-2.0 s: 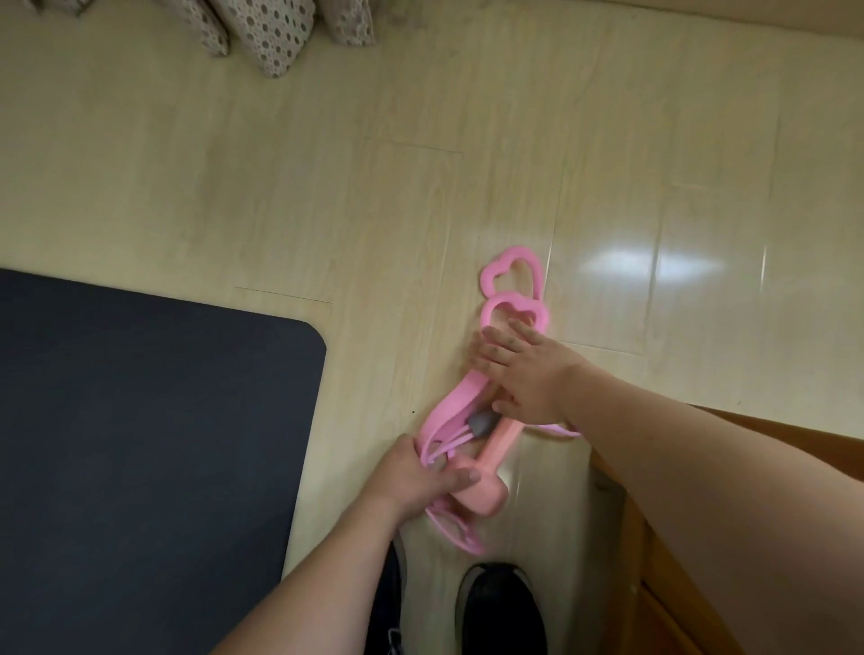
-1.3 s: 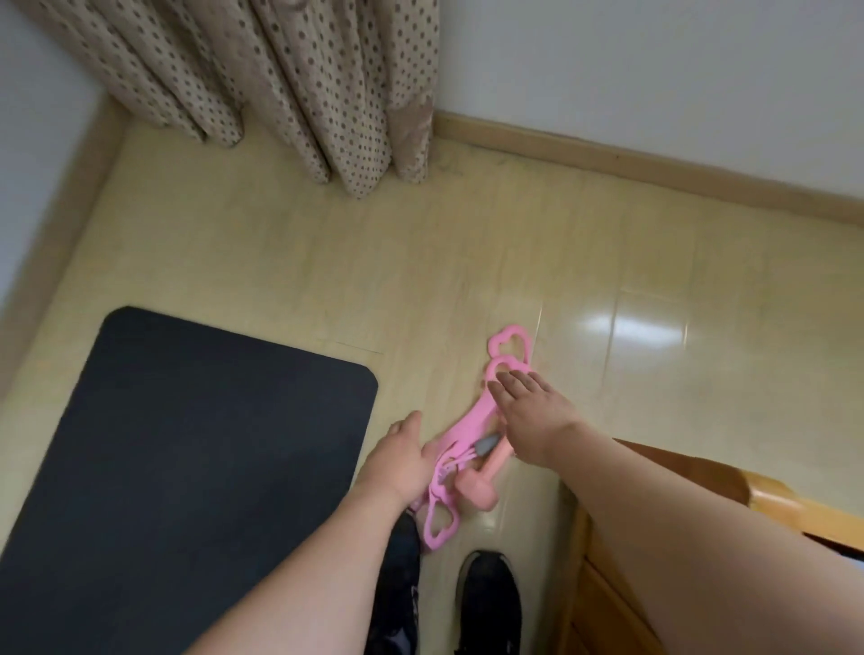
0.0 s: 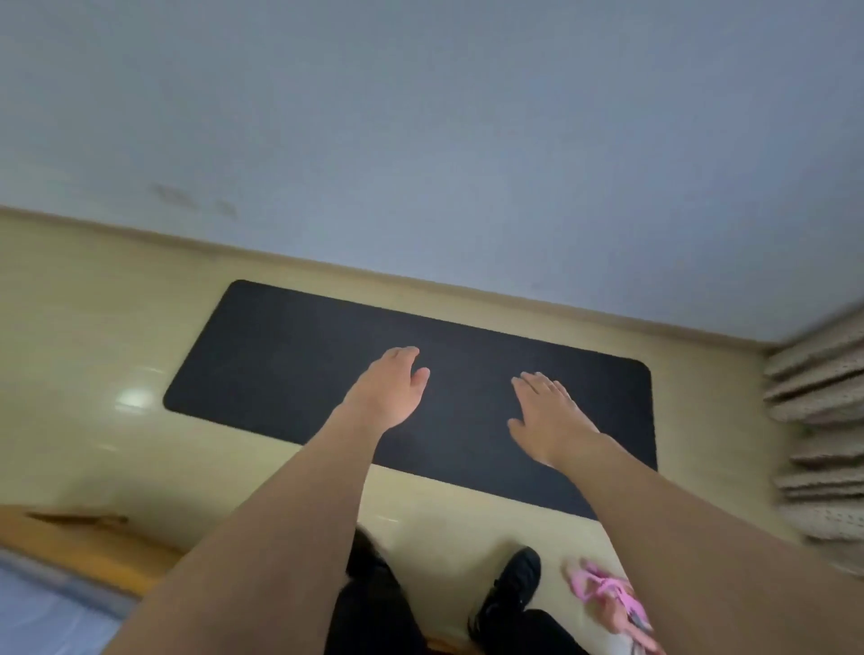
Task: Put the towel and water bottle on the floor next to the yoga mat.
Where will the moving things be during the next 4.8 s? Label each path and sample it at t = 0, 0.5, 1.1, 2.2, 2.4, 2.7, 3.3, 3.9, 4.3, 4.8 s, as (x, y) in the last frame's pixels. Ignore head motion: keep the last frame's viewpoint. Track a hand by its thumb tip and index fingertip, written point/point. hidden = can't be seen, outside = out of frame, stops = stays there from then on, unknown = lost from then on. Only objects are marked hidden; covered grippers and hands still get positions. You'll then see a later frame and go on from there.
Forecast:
left hand: (424, 366)/(415, 345) (57, 432)/(56, 425) outside outside outside outside outside unknown
right hand: (511, 410)/(516, 368) (151, 407)/(147, 372) outside outside outside outside outside unknown

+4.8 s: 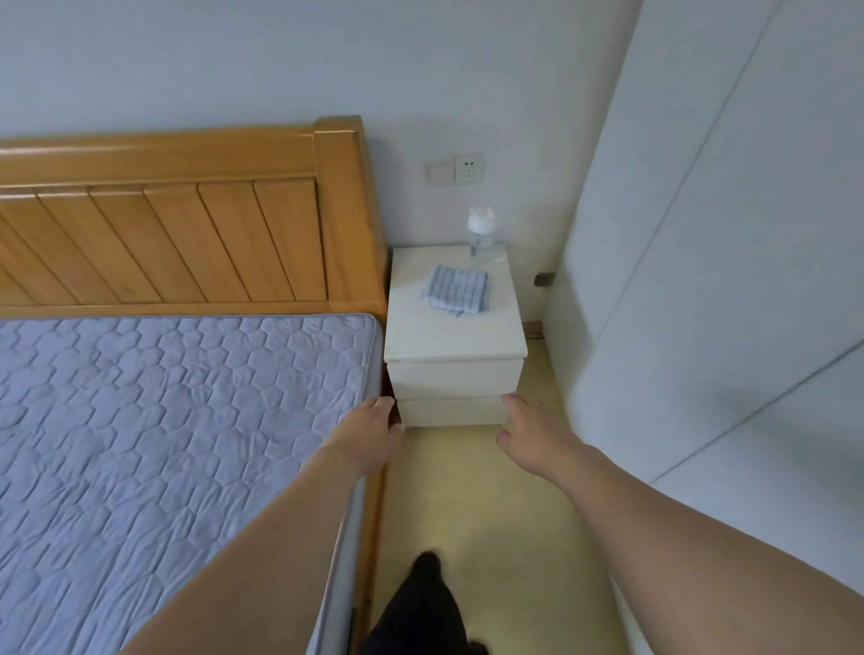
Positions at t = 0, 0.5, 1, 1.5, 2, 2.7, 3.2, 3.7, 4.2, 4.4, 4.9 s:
blue striped towel: (456, 289) (456, 289) (460, 286) (454, 275) (407, 328) outside hidden hidden hidden hidden hidden
clear water bottle with white lid: (481, 235) (481, 235) (481, 235) (477, 237) (421, 286) outside outside hidden hidden hidden hidden
left hand: (400, 420)/(392, 396) (419, 275)/(416, 268) (447, 270)/(436, 269) (447, 261)/(442, 264) (401, 310)/(376, 321) outside unknown
right hand: (504, 429)/(505, 395) (487, 256)/(491, 248) (471, 230)/(477, 194) (480, 236)/(476, 216) (433, 286)/(410, 264) outside unknown

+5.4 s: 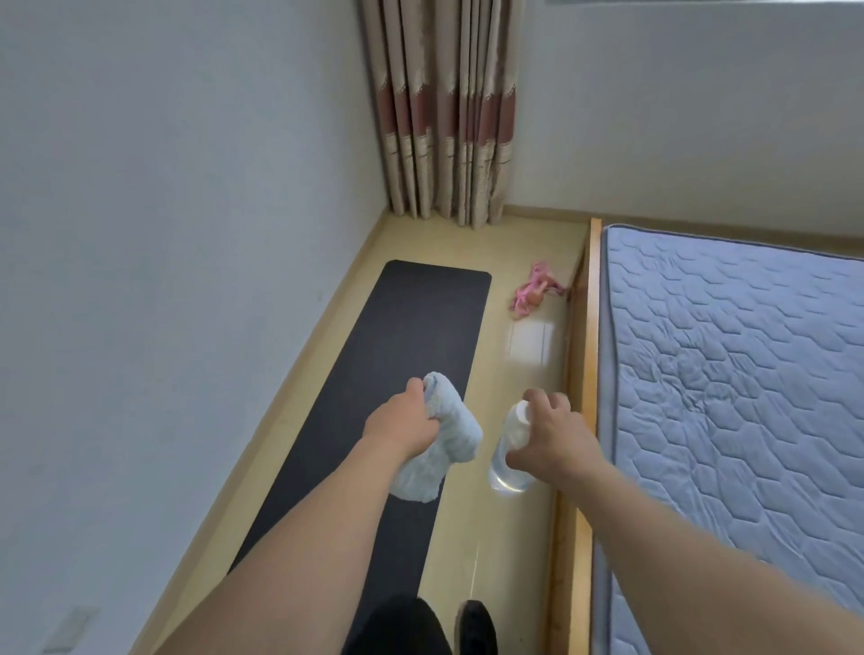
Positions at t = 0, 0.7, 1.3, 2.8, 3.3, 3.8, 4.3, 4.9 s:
blue striped towel: (439, 436) (517, 223) (519, 150) (461, 104) (429, 181) (419, 229) (414, 248) (415, 244)
clear water bottle with white lid: (513, 450) (569, 218) (568, 138) (467, 79) (421, 155) (402, 209) (393, 223) (393, 221)
left hand: (430, 413)/(420, 401) (509, 210)/(505, 209) (513, 136)/(506, 137) (453, 98)/(443, 107) (421, 180)/(419, 183) (410, 227)/(408, 230) (405, 249)/(402, 258) (404, 244)/(400, 255)
right hand: (507, 455)/(526, 398) (570, 218)/(583, 197) (567, 136)/(571, 122) (471, 79)/(453, 75) (427, 157)/(412, 151) (405, 212)/(393, 203) (395, 225)/(383, 218) (395, 223)/(382, 212)

